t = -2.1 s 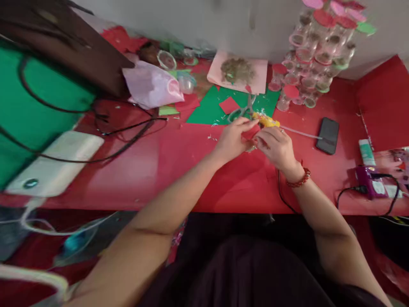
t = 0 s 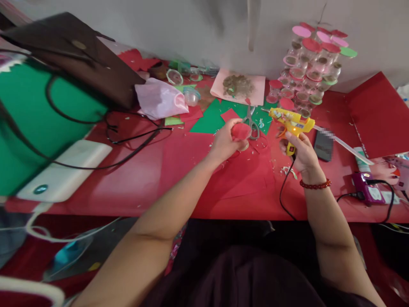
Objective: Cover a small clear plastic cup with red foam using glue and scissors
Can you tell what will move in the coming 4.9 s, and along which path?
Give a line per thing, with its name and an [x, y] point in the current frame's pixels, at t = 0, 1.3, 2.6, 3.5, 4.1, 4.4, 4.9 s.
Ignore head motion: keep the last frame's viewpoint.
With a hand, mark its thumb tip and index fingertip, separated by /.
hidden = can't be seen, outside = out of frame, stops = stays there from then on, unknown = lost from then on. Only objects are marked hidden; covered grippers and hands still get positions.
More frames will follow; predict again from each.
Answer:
clear plastic cup piece with red foam top: hidden [241, 135] [242, 135] [241, 134] [240, 131] [233, 128] [209, 115]
yellow hot glue gun: [291, 122] [281, 135] [277, 138] [287, 131] [272, 131] [267, 134] [264, 129]
gray-handled scissors: [251, 125] [251, 125] [251, 125] [251, 125] [251, 125] [251, 125] [238, 123]
right hand: [284, 131]/[281, 134] [275, 139]/[276, 145] [272, 144]/[278, 150] [278, 137]/[282, 138] [282, 140]/[277, 132] [271, 127]/[268, 128] [246, 123]/[248, 119]

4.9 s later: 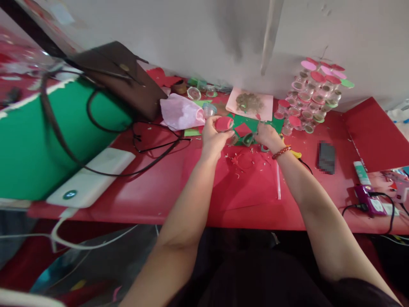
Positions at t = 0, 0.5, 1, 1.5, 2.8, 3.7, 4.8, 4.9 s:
clear plastic cup piece with red foam top: [225, 129] [236, 134] [253, 149] stops
gray-handled scissors: [252, 137] [262, 140] [275, 143] [275, 152] [275, 154] [275, 154] [275, 152] [270, 155]
left hand: [234, 132]/[223, 118] [240, 139]/[237, 122] [257, 155]/[257, 138] stops

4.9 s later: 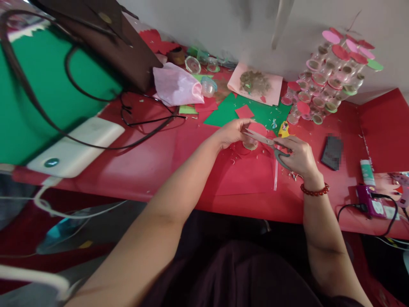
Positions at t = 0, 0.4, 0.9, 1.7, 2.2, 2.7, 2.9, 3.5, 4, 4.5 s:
clear plastic cup piece with red foam top: [253, 136] [253, 136] [253, 137] [252, 129] [250, 118] [260, 126] [263, 130] [268, 131] stops
gray-handled scissors: [270, 143] [274, 140] [273, 141] [264, 141] [257, 145] [256, 152] stops
left hand: [257, 143]/[258, 127] [257, 142]/[258, 127] [257, 142]/[258, 128] [254, 132]/[252, 125] [252, 114]/[255, 102] unknown
right hand: [278, 148]/[273, 139] [278, 148]/[273, 139] [278, 148]/[273, 140] [264, 148]/[264, 137] [253, 154]/[253, 140] [260, 148]/[259, 143] [260, 145]/[265, 130] [261, 146]/[262, 137] [260, 144]/[263, 138] [263, 143]/[266, 137]

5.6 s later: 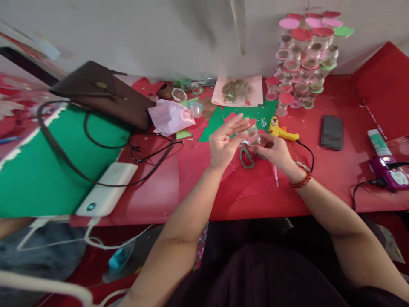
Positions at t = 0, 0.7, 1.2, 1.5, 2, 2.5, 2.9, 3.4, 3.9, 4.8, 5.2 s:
clear plastic cup piece with red foam top: [251, 133] [255, 131] [256, 131] [254, 135] [256, 139] [255, 135] [265, 136] [257, 131] [274, 116] [295, 96] [290, 84]
left hand: [248, 137]/[248, 116] [259, 150]/[254, 119] [259, 146]/[255, 123] [257, 150]/[253, 121] [258, 150]/[259, 127] [257, 148]/[252, 117] [244, 128]/[249, 126] [237, 115]/[255, 131] [245, 122]/[249, 126] [245, 133]/[241, 125] [243, 128]/[239, 126]
right hand: [249, 147]/[252, 141] [251, 143]/[253, 140] [254, 143]/[258, 118] [257, 150]/[254, 117] [261, 145]/[255, 123] [261, 146]/[261, 116] [253, 154]/[259, 117] [252, 146]/[253, 137] unknown

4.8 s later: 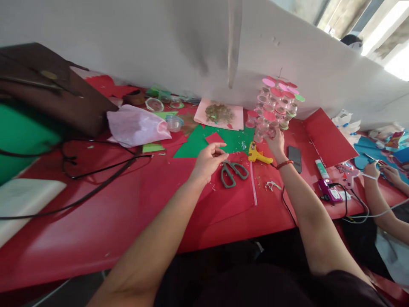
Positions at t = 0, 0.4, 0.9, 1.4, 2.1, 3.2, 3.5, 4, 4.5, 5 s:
clear plastic cup piece with red foam top: [270, 130] [268, 122] stops
gray-handled scissors: [229, 167] [229, 167] [229, 167] [227, 170] [228, 167] [230, 166] [230, 167] [230, 166] [235, 174] [235, 174]
small clear plastic cup: [175, 124] [175, 124] [175, 124] [175, 124] [175, 124] [194, 134] [193, 131] [173, 122] [185, 130] [185, 130]
left hand: [230, 154]/[226, 147] [228, 150]/[224, 148] [203, 139]/[194, 135] [194, 147]/[188, 138] [191, 139]/[191, 131] [204, 139]/[194, 123] [201, 137]/[192, 122] [184, 126]/[171, 118] [239, 157]/[236, 138] [233, 155]/[234, 147]
right hand: [265, 136]/[269, 128] [270, 154]/[268, 158] [260, 163]/[259, 155] [231, 177]/[229, 168] [232, 169]/[231, 166] [233, 166]/[229, 163] [233, 166]/[228, 161] [232, 168]/[227, 163] [248, 152]/[240, 162] [240, 156]/[242, 155]

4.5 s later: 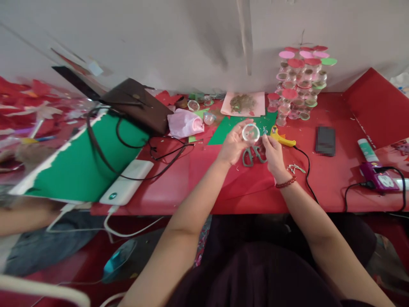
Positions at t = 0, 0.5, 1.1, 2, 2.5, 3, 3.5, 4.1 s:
small clear plastic cup: [251, 133] [256, 139] [254, 141] [251, 140] [251, 137] [248, 138] [250, 141] [250, 143]
left hand: [257, 139]/[253, 122] [251, 138]/[252, 131] [248, 137]/[246, 138] [255, 145]/[255, 134] [254, 143]/[249, 129] [255, 144]/[250, 132] [256, 144]/[253, 135] [256, 146]/[254, 137]
right hand: [264, 133]/[259, 144] [258, 138]/[261, 138] [256, 139]/[259, 140] [255, 138]/[256, 142] [256, 137]/[256, 142] [259, 138]/[258, 140] [254, 143]/[253, 138] [258, 141]/[254, 146]

